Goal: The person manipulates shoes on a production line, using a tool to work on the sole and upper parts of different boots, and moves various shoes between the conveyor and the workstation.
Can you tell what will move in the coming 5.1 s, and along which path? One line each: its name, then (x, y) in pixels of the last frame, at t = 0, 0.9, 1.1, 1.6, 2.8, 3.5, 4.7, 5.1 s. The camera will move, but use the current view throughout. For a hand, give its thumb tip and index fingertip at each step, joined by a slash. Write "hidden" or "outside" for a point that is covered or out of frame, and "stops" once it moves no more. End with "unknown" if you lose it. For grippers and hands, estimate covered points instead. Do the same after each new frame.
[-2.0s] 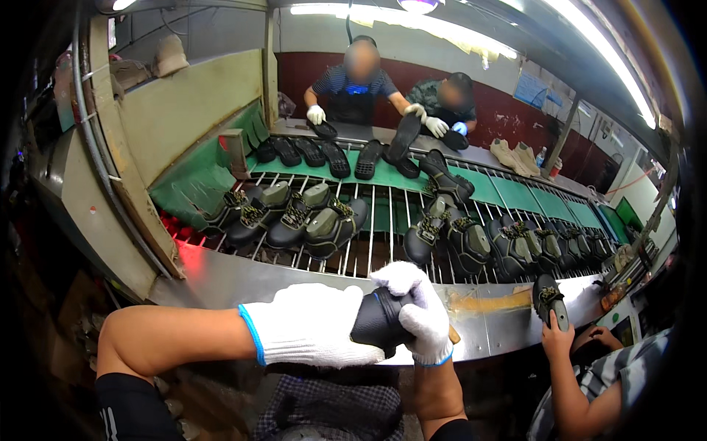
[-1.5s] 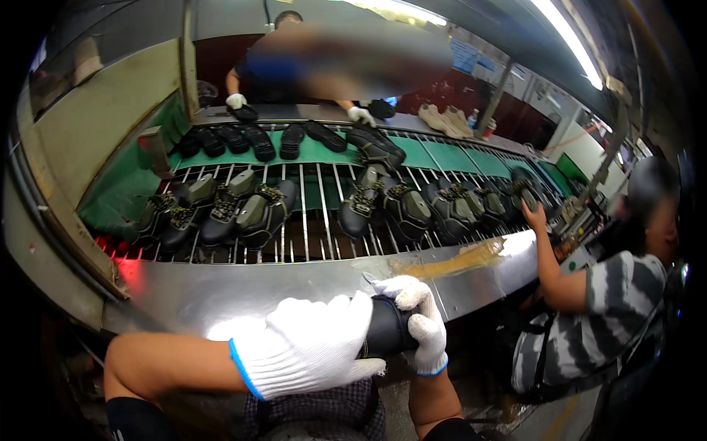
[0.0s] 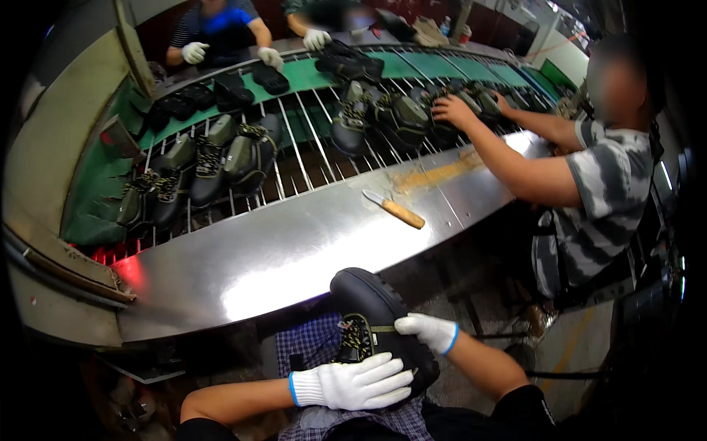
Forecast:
black shoe with sole and yellow-black laces: (381, 331) (487, 123) (448, 106) (433, 150) (418, 159) stops
black rubber sole: (232, 92) (232, 92) (232, 92) (232, 92) (232, 92) (232, 92) (271, 109) (235, 224)
black rubber sole: (199, 97) (199, 97) (199, 97) (199, 97) (199, 97) (199, 97) (182, 85) (115, 136)
left hand: (385, 394)/(407, 386) (227, 310)/(209, 294) (224, 299)/(212, 288) (220, 301)/(212, 292) (207, 294)/(200, 289) (161, 185)/(149, 167) (178, 82)/(177, 82) (96, 184)/(94, 169)
right hand: (389, 327)/(371, 326) (474, 162)/(486, 127) (436, 120)/(474, 85) (435, 151)/(458, 131) (274, 256)/(273, 249) (252, 113)/(254, 98) (303, 105)/(310, 103) (247, 311)/(229, 290)

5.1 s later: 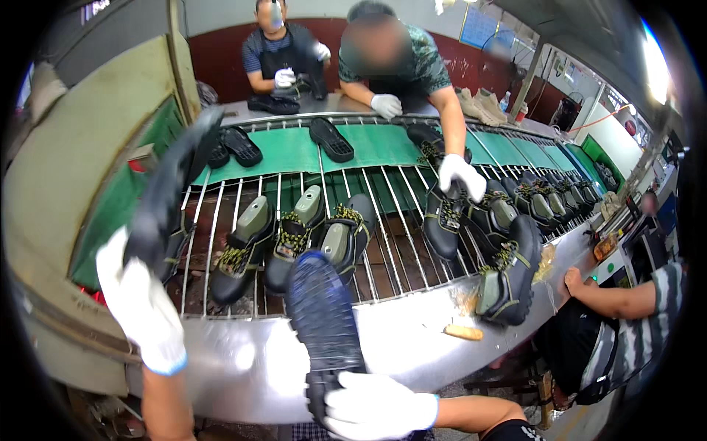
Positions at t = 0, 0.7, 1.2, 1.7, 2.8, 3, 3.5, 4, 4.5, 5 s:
black rubber sole: (326, 331) (300, 368) (300, 368) (300, 368) (300, 368) (300, 368) (300, 368) (300, 368) (300, 368) (309, 361)
black rubber sole: (171, 190) (172, 373) stops
black laced shoe upper on a green last: (347, 237) (347, 237) (347, 237) (350, 233) (387, 207) (392, 224) (400, 304) (410, 369) (403, 372) (411, 362)
left hand: (141, 261)/(136, 234) (271, 406)/(258, 397) (277, 381)/(266, 373) (279, 384)/(262, 368) (282, 387)/(272, 375) (279, 389)/(271, 378) (286, 375)/(282, 360) (254, 293)/(224, 254) (250, 278)/(230, 248) (301, 323)/(284, 300)
right hand: (343, 429)/(326, 410) (376, 361)/(375, 342) (333, 289)/(358, 260) (319, 269)/(365, 235) (380, 211)/(400, 204) (404, 226)/(406, 217) (417, 337)/(434, 300) (419, 424)/(440, 377) (442, 390)/(382, 388) (448, 371)/(393, 386)

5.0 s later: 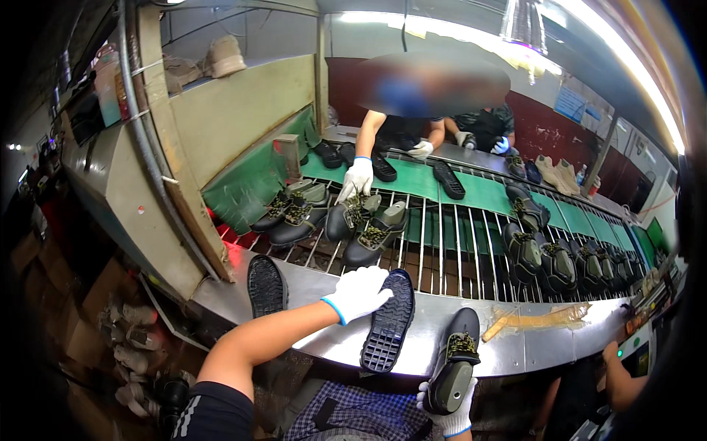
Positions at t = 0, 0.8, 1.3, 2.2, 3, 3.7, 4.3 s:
black rubber sole: (388, 321) (396, 355) (376, 395) hidden (399, 374) (391, 387) (388, 384)
black laced shoe upper on a green last: (455, 361) (463, 393) (397, 428) (399, 423) (382, 424) (385, 425) (379, 425)
left hand: (391, 294)/(383, 276) (398, 321)/(416, 302) (399, 371)/(413, 376) (408, 379)/(421, 381) (398, 406)/(417, 354) (378, 398)/(383, 385) (406, 378)/(415, 373)
right hand: (480, 380)/(432, 380) (478, 390)/(430, 384) (427, 418)/(393, 417) (419, 422)/(387, 424) (416, 405)/(404, 407) (412, 406)/(416, 372) (404, 416)/(411, 368)

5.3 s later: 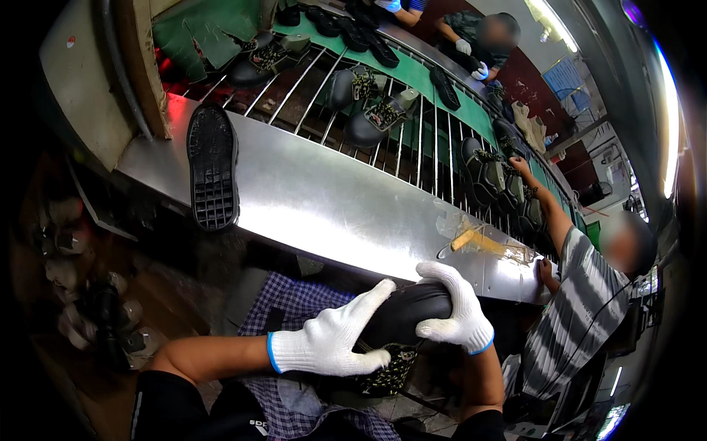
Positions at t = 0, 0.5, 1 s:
black rubber sole: (403, 293) (398, 286) (358, 297)
black laced shoe upper on a green last: (392, 340) (375, 337) (320, 313)
left hand: (385, 349)/(388, 279) (379, 344)/(366, 273) (336, 242)/(345, 244)
right hand: (414, 331)/(420, 272) (401, 318)/(388, 274) (343, 312)/(380, 279)

